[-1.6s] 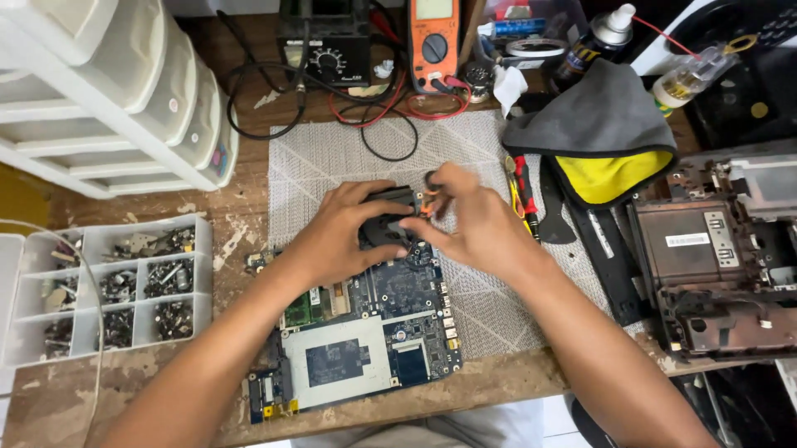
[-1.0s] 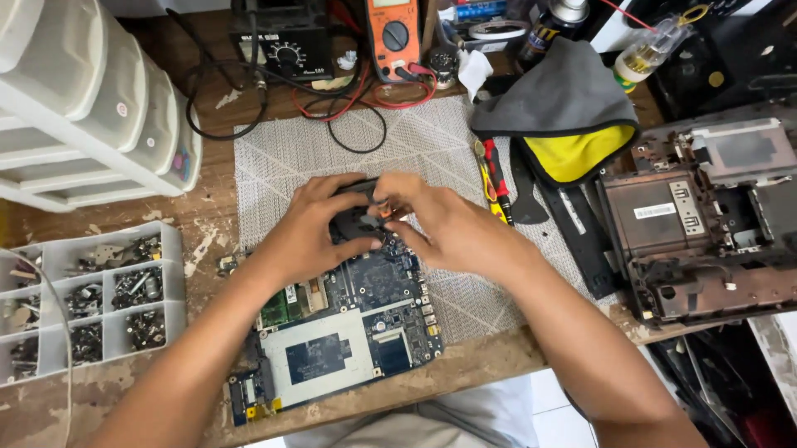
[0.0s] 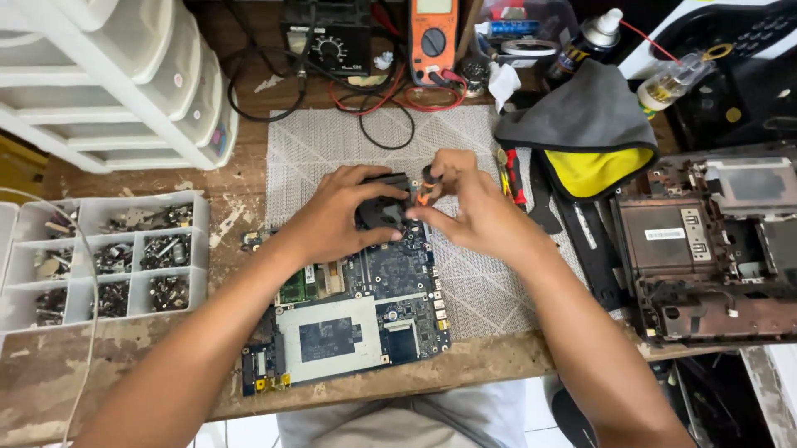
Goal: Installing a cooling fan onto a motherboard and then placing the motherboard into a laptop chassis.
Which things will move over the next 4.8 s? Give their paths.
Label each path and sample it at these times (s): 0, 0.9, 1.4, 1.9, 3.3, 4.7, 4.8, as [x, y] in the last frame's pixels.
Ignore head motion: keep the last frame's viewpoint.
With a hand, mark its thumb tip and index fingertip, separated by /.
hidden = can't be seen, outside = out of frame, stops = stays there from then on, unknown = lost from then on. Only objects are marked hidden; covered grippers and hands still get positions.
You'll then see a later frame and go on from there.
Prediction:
blue laptop motherboard with cooling fan: [345, 294] [345, 294] [345, 294] [358, 283] [350, 312] [354, 298] [349, 291]
orange and black screwdriver: [425, 193] [426, 194] [432, 178] [469, 143] [468, 147] [435, 199] [436, 200]
left hand: [399, 238]/[404, 198] [399, 242]/[398, 176] [411, 242]/[384, 157] [442, 245]/[384, 164] [453, 290]/[400, 199] [307, 265]/[286, 260] [303, 243]/[280, 227]
right hand: [421, 211]/[435, 176] [421, 213]/[430, 173] [422, 206]/[449, 158] [450, 161]/[488, 109] [463, 147]/[482, 101] [418, 220]/[411, 211] [428, 218]/[417, 203]

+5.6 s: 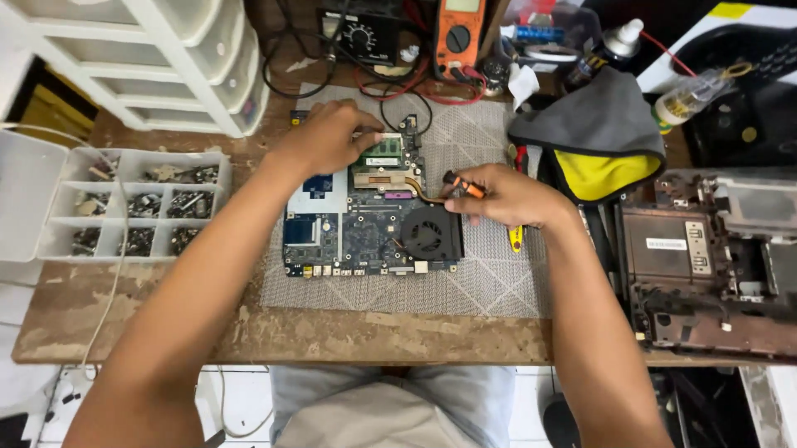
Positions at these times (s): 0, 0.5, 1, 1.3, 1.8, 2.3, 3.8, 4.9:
orange and black screwdriver: [468, 188] [462, 172] [458, 165] [458, 155] [462, 142] [454, 152] [477, 141] [458, 231]
left hand: [377, 134]/[381, 133] [410, 193]/[415, 201] [427, 223]/[418, 195] [416, 198]/[403, 177] [407, 183]/[406, 173] [406, 184]/[410, 180] [403, 174]/[401, 162] [417, 258]/[428, 232]
right hand: [447, 204]/[439, 193] [469, 130]/[436, 138] [480, 128]/[463, 138] [452, 143]/[447, 135] [449, 147]/[486, 95] [434, 161]/[466, 115] [453, 139]/[512, 99] [447, 243]/[465, 211]

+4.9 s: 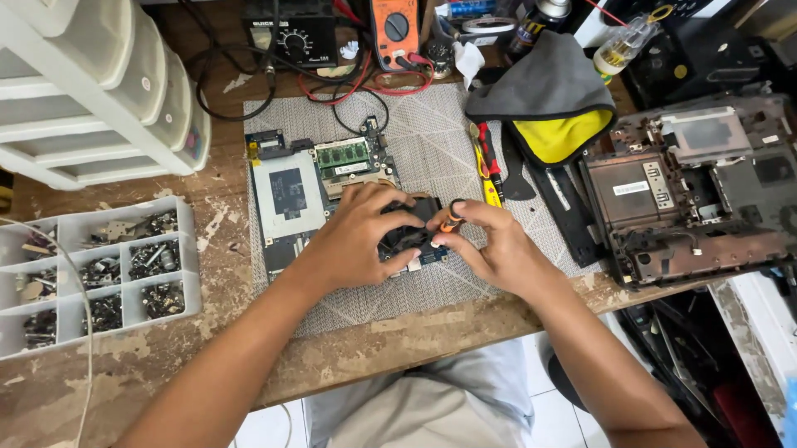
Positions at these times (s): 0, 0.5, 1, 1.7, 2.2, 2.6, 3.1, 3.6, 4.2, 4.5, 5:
orange and black screwdriver: [450, 223] [452, 226] [454, 227] [458, 220] [476, 203] [488, 201] [498, 204] [499, 210] [501, 210] [486, 213] [463, 224]
left hand: [413, 257]/[417, 229] [414, 255]/[417, 228] [414, 255]/[414, 228] [417, 260]/[422, 219] [421, 260]/[423, 221] [435, 251]/[432, 248] [432, 240]/[433, 239] [431, 243]/[429, 237] [438, 251]/[434, 224] [422, 257]/[426, 228] [421, 257]/[426, 232]
right hand: [440, 236]/[454, 202] [458, 244]/[473, 217] [455, 242]/[463, 219] [447, 240]/[466, 204] [463, 224]/[503, 171] [473, 218]/[526, 170] [477, 221]/[546, 185] [478, 226]/[549, 195] [477, 227]/[547, 191] [466, 232]/[522, 192] [445, 239]/[476, 203]

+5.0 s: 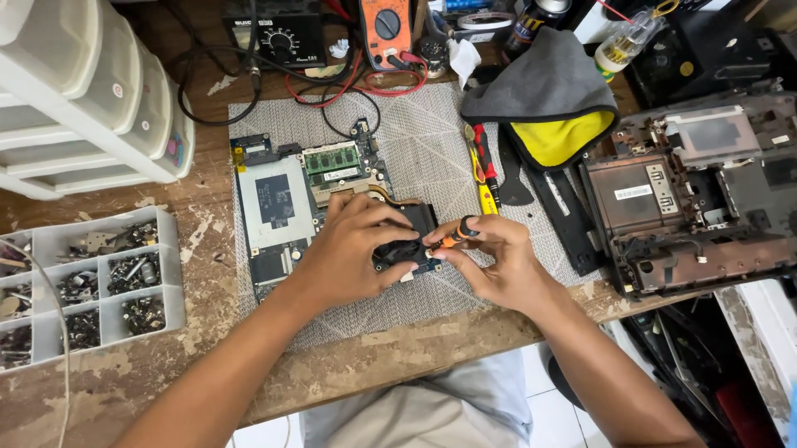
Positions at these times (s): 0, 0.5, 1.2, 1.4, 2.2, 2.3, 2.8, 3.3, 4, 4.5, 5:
blue laptop motherboard with cooling fan: [330, 215] [330, 215] [330, 215] [330, 215] [330, 215] [330, 215] [330, 215] [330, 215] [330, 215] [332, 222] [355, 213]
orange and black screwdriver: [453, 236] [440, 242] [437, 239] [438, 245] [440, 242] [434, 239] [441, 249] [442, 244] [443, 248] [521, 193] [555, 208]
left hand: [412, 269]/[416, 242] [412, 270]/[410, 241] [413, 271]/[408, 239] [413, 272]/[406, 241] [411, 272]/[405, 238] [410, 272]/[405, 237] [410, 272]/[407, 238] [410, 273]/[407, 238] [414, 274]/[414, 222] [424, 292]/[439, 217] [436, 281]/[455, 185]
right hand: [436, 251]/[467, 215] [430, 262]/[444, 228] [434, 260]/[444, 227] [422, 264]/[446, 232] [420, 250]/[457, 229] [413, 260]/[444, 224] [423, 259]/[454, 239] [421, 263]/[455, 224] [430, 267]/[455, 233] [512, 217]/[530, 166] [478, 293]/[479, 244]

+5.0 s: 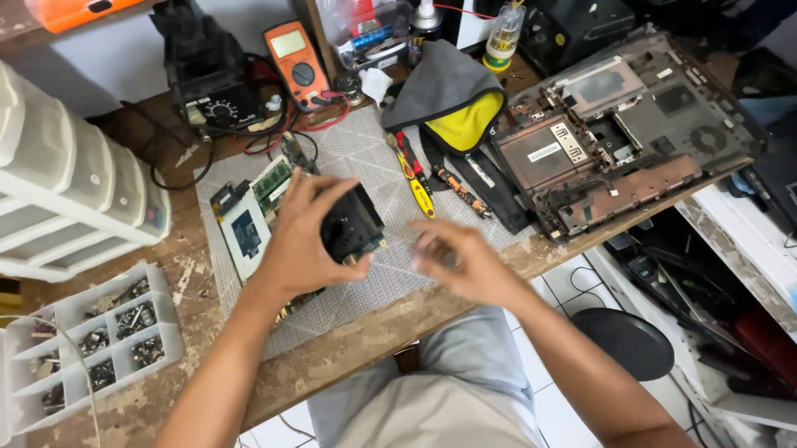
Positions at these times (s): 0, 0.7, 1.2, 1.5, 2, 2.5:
blue laptop motherboard with cooling fan: [296, 227] [435, 178] [713, 183] [764, 198] [784, 194] outside
black and copper laptop chassis: [613, 134] [613, 134] [613, 134] [618, 130] [626, 134] [660, 150]
left hand: [369, 264]/[358, 182] [403, 210]/[390, 81] [524, 135]/[499, 139] [524, 149]/[492, 146] [518, 142]/[512, 130] [509, 142]/[513, 125]
right hand: [413, 267]/[405, 227] [502, 222]/[491, 199] [733, 237]/[756, 224] [781, 252]/[785, 247] outside outside

